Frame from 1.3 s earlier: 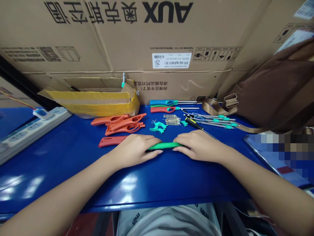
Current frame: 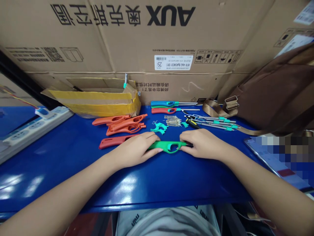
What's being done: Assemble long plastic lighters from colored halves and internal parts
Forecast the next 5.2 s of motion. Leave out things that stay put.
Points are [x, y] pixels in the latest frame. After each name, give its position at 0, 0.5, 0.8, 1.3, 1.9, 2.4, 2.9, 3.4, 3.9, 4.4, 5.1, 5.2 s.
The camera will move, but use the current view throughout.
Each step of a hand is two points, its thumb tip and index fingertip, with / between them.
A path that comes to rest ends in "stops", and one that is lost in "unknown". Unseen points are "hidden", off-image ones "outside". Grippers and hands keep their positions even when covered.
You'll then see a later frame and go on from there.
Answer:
green long lighter: [168, 146] [168, 147] [170, 148] [171, 147] [174, 148] [173, 148] [174, 149] [182, 149] stops
black and yellow screwdriver: [192, 123] [192, 123] [192, 121] [192, 123] [197, 114] [181, 125] [177, 129] [193, 115] [188, 120] [189, 122] [189, 131] [190, 133]
left hand: [162, 150]/[161, 145] [157, 153]/[157, 147] [159, 152]/[161, 146] [158, 151]/[160, 145] [161, 154]/[164, 147] [159, 156]/[165, 147] [161, 155]/[166, 147] [166, 151]/[166, 143] [168, 144]/[167, 146] [167, 147]/[168, 149] [168, 157]/[169, 147] [168, 159]/[169, 145]
right hand: [182, 147]/[186, 147] [189, 147]/[190, 147] [193, 124]/[188, 122] [197, 126]/[192, 120] [195, 117]/[197, 111] [182, 128]/[182, 121] [178, 132]/[177, 127] [196, 111]/[202, 114] [195, 115]/[195, 119] [196, 116]/[194, 117] [192, 134]/[189, 127] [191, 133]/[189, 127]

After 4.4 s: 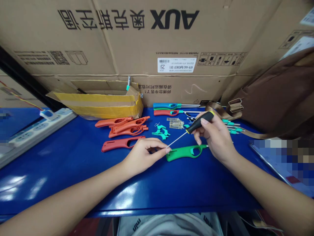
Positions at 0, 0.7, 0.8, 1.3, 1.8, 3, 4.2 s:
black and yellow screwdriver: [194, 126] [195, 137] [196, 138] [195, 138] [195, 138] [194, 139] [191, 140]
left hand: [170, 150]/[171, 153] [171, 160]/[172, 150] [172, 163]/[172, 148] [174, 167]/[175, 154] stops
right hand: [200, 119]/[199, 120] [196, 138]/[194, 131] [196, 137]/[194, 131] [194, 139]/[192, 133] [194, 139]/[193, 133] [193, 139]/[193, 132] [187, 146]/[188, 128]

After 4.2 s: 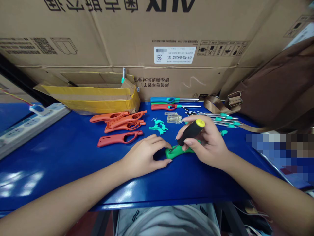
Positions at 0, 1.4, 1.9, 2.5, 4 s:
black and yellow screwdriver: [188, 134] [189, 140] [171, 135] [177, 140] [179, 139]
right hand: [184, 141]/[185, 122] [193, 138]/[187, 124] [173, 132]/[157, 116] [178, 139]/[165, 123] [185, 134]/[162, 119]

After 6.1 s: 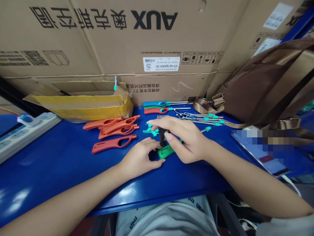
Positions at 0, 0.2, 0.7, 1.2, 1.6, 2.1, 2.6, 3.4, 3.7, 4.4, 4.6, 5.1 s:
green long lighter: [170, 149] [168, 151] [168, 151] [172, 146] [171, 146] [172, 145] [172, 147] [161, 147] [155, 138] [151, 134] [151, 133] [156, 140]
black and yellow screwdriver: [163, 138] [167, 139] [165, 133] [165, 141] [162, 141] [163, 140] [159, 140] [175, 132] [171, 132] stops
left hand: [163, 159]/[162, 155] [162, 158]/[163, 153] [162, 158]/[164, 152] [163, 158]/[165, 153] [161, 157]/[164, 153] [162, 157]/[164, 152] [162, 158]/[164, 154] [154, 152]/[149, 151] [149, 144]/[142, 145] [146, 140]/[137, 145] [146, 140]/[137, 145] [154, 147]/[143, 152]
right hand: [168, 136]/[151, 128] [157, 145]/[157, 136] [158, 138]/[156, 127] [157, 145]/[154, 137] [154, 147]/[151, 133] [155, 147]/[152, 134] [155, 146]/[150, 137] [177, 135]/[175, 134] [188, 124]/[188, 124] [195, 130]/[191, 128] [191, 131]/[188, 131] [172, 139]/[171, 141]

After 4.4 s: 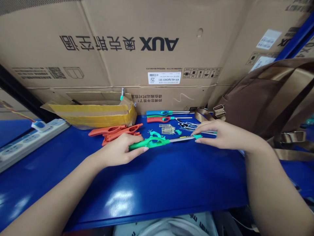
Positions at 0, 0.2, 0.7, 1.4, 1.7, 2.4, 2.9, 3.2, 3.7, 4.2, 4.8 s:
green long lighter: [153, 142] [153, 142] [157, 148] [156, 151] [156, 152] [157, 152] [159, 144] [159, 120] [161, 118] stops
left hand: [147, 149]/[139, 153] [148, 149]/[139, 153] [155, 155]/[144, 161] [158, 156]/[148, 163] [155, 160]/[146, 164] [155, 159]/[149, 163] [152, 149]/[153, 144] [153, 125]/[152, 122] [156, 120]/[155, 116] [156, 119]/[156, 116] [161, 158]/[165, 150]
right hand: [196, 140]/[192, 137] [192, 141]/[189, 141] [173, 148]/[173, 150] [173, 151]/[173, 155] [173, 153]/[174, 157] [172, 154]/[172, 156] [173, 144]/[169, 143] [180, 131]/[177, 123] [174, 144]/[172, 142] [184, 143]/[176, 142] [192, 134]/[186, 133]

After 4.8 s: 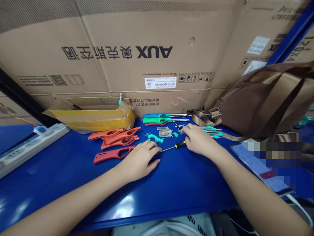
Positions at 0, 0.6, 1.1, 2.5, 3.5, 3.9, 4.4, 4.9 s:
red lighter shell half: [114, 155] [114, 155] [114, 155] hidden [157, 156] [158, 149] stops
red lighter shell half: hidden hidden hidden hidden [159, 160] [161, 152] [165, 150] [164, 166]
metal nozzle tube with wires: hidden hidden [168, 139] [173, 143] [168, 148] [170, 148] [173, 148] [176, 147]
right hand: [188, 137]/[183, 135] [194, 133]/[192, 132] [171, 141]/[167, 141] [175, 149]/[177, 148] [171, 153]/[175, 158] [178, 148]/[183, 152] [181, 150]/[189, 153] [181, 162]/[187, 165]

